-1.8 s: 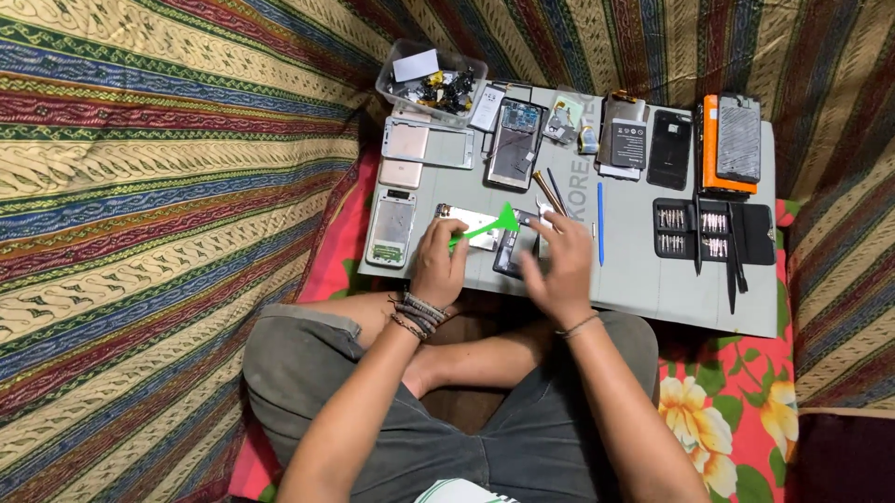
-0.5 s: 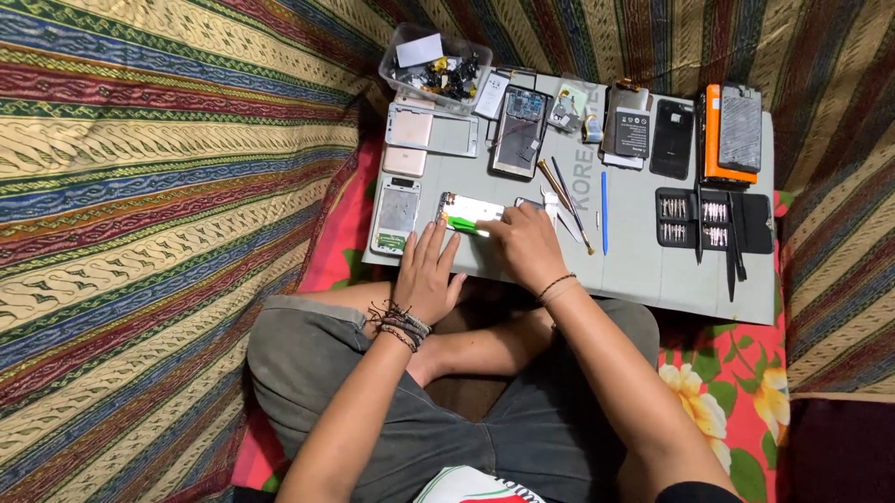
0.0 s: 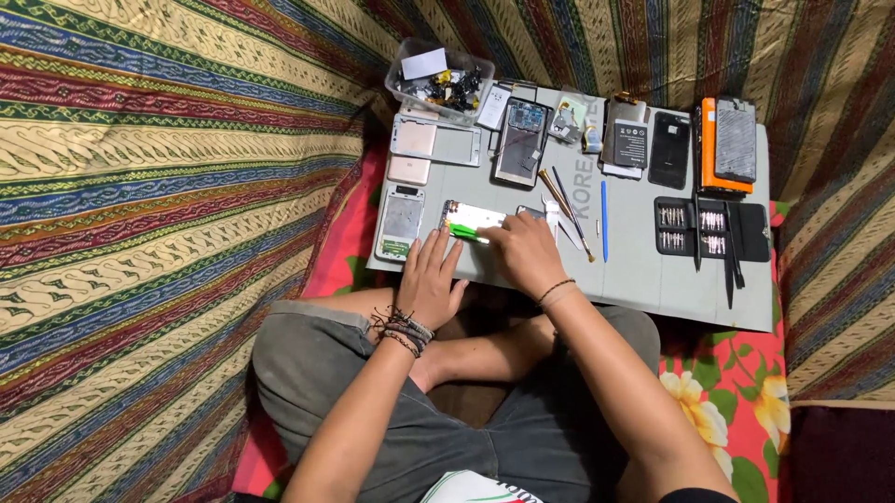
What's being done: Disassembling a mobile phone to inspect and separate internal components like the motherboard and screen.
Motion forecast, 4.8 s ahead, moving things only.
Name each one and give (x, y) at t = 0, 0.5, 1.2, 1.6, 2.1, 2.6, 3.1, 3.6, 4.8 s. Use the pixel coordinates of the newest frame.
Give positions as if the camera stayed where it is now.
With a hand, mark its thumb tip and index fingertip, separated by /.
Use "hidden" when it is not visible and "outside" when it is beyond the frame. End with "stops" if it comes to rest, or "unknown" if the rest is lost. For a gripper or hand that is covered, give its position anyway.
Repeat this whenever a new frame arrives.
green plastic scraper tool: (474, 233) (475, 235) (488, 238) (495, 239) (512, 240) (492, 236) (487, 233) (496, 233) (482, 226)
right hand: (496, 237)/(481, 235) (495, 238)/(484, 237) (509, 237)/(498, 237) (516, 242)/(509, 241) (534, 246)/(527, 244) (513, 241)/(506, 240) (508, 237)/(500, 236) (517, 239)/(510, 239) (504, 225)/(495, 227)

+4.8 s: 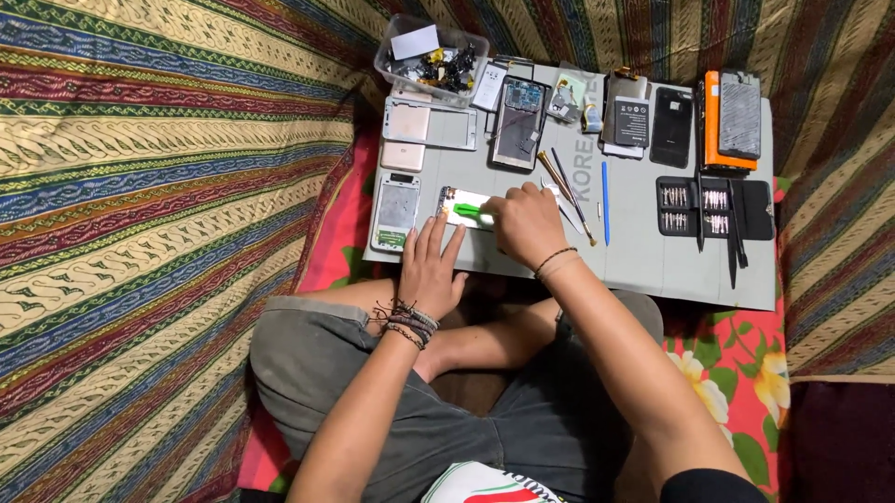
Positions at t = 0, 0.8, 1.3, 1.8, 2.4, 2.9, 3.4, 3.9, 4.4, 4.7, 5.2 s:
green plastic scraper tool: (478, 212) (476, 207) (483, 205) (488, 204) (491, 200) (502, 202) (507, 207) (512, 210) (501, 209) (508, 215) (500, 223)
right hand: (501, 211)/(492, 214) (498, 209)/(490, 208) (502, 207)/(496, 207) (507, 207)/(504, 207) (512, 204)/(506, 205) (525, 206)/(515, 203) (530, 212)/(519, 209) (535, 213)/(525, 209) (522, 213)/(515, 210) (532, 218)/(520, 217) (524, 224)/(514, 223)

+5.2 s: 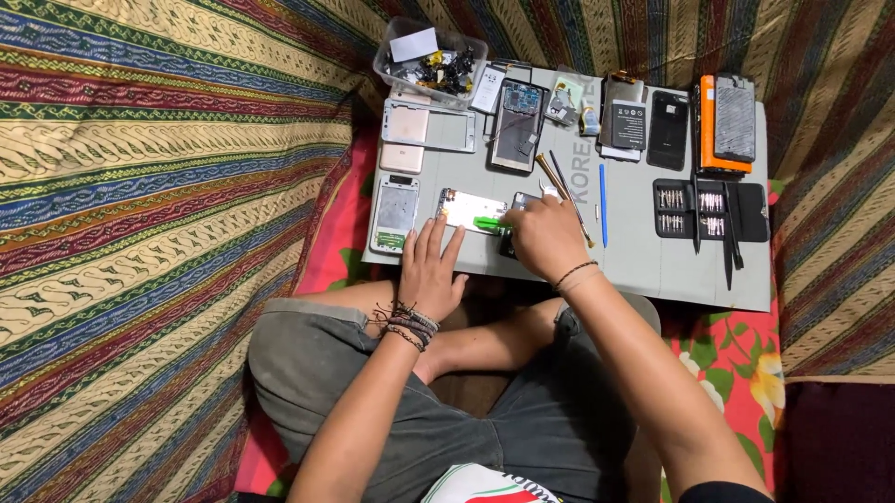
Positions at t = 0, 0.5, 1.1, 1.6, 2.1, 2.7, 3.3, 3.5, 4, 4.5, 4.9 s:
green plastic scraper tool: (498, 225) (483, 225) (481, 222) (491, 220) (536, 212) (476, 224) (476, 212) (475, 210) (473, 207) stops
right hand: (521, 226)/(512, 225) (506, 228)/(496, 228) (504, 224)/(494, 225) (509, 229)/(505, 222) (517, 220)/(515, 211) (478, 236)/(472, 221) (475, 228)/(472, 221) (473, 224)/(472, 220) (468, 221)/(469, 214) stops

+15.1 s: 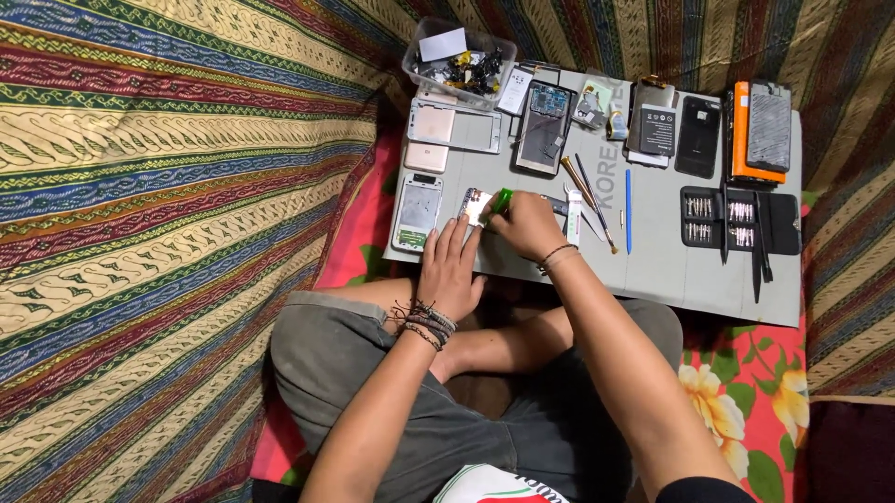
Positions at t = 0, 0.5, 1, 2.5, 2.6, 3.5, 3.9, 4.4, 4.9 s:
green plastic scraper tool: (499, 201) (510, 201) (515, 201) (513, 202) (514, 198) (512, 191) (536, 179) (521, 201) (517, 204)
right hand: (496, 220)/(494, 216) (502, 226)/(498, 220) (506, 228)/(501, 220) (506, 227)/(500, 220) (507, 221)/(500, 215) (505, 215)/(497, 208) (519, 201)/(515, 193) (508, 212)/(509, 205) (504, 214)/(504, 209)

